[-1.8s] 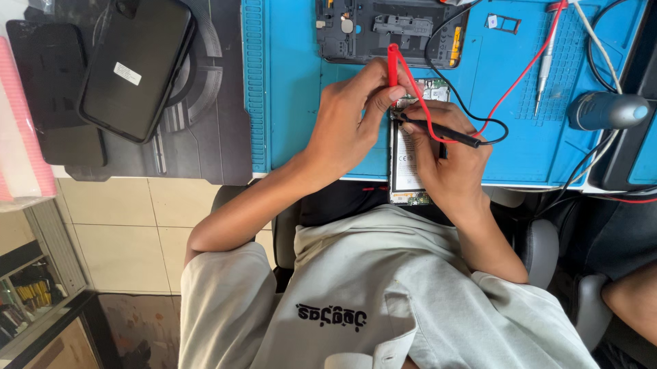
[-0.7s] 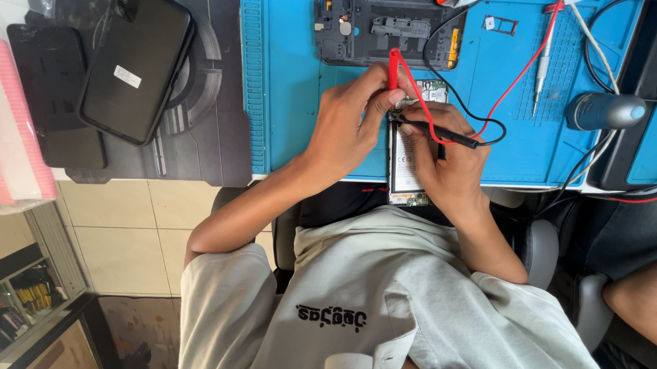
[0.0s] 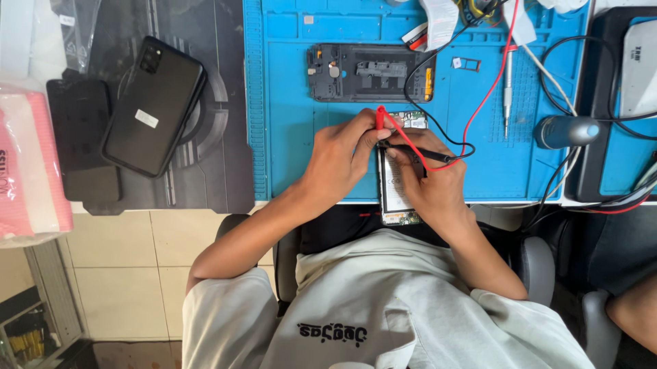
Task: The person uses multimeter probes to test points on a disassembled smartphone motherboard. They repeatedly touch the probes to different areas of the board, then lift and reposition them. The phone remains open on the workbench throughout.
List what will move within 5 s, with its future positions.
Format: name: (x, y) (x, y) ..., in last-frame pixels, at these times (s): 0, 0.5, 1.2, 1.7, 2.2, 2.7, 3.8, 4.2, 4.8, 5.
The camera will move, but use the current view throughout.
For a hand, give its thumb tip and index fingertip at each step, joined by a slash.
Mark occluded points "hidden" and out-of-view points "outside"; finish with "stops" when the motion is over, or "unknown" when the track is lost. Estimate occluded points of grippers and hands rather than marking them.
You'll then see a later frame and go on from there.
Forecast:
large red multimeter probe: (380, 124) (380, 123) (376, 122) (263, 105) (219, 129) (183, 149) stops
large black multimeter probe: (421, 153) (420, 152) (418, 153) (271, 90) hidden hidden hidden hidden hidden (117, 71)
small red needle probe: hidden hidden hidden hidden (372, 319) (377, 265) (405, 324) (404, 358) (376, 184) (366, 120)
small black needle probe: hidden hidden hidden hidden hidden hidden hidden (462, 245) (483, 239) (492, 173)
left hand: (384, 127)/(388, 122) (383, 130)/(385, 125) (385, 129)/(387, 122) (282, 128)/(294, 123) unknown
right hand: (392, 149)/(393, 137) (393, 149)/(394, 137) (394, 150)/(396, 138) (340, 242)/(333, 202) (417, 333)/(417, 310) (478, 252)/(474, 244) (438, 202)/(446, 196) (461, 251)/(471, 253) (472, 265)/(464, 245) (469, 194)/(469, 186)

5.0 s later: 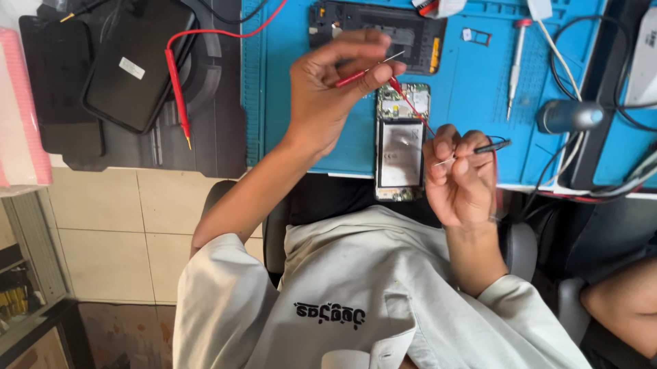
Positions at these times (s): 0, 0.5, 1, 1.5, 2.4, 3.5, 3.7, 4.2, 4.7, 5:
small red needle probe: (357, 75) (347, 88) (351, 137) (346, 115) (346, 99) (351, 101) (353, 103) stops
small black needle probe: (485, 149) (474, 150) (523, 115) (417, 114) (408, 115) stops
left hand: (383, 73)/(380, 53) (380, 106)/(380, 96) (376, 142)/(373, 133) (368, 123)/(371, 112) stops
right hand: (460, 169)/(460, 162) (476, 140)/(474, 134) (526, 149)/(519, 147) (403, 121)/(407, 111) (393, 118)/(398, 110) stops

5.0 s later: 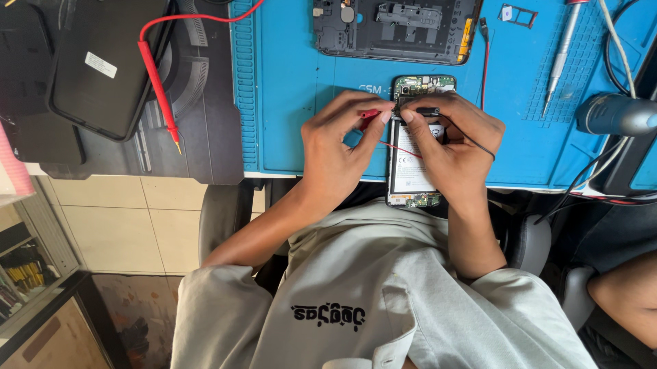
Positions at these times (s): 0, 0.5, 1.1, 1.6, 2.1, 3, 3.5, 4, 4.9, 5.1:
left hand: (386, 113)/(389, 99) (390, 113)/(392, 99) (391, 112)/(393, 101) (391, 113)/(393, 101) (389, 112)/(393, 87) stops

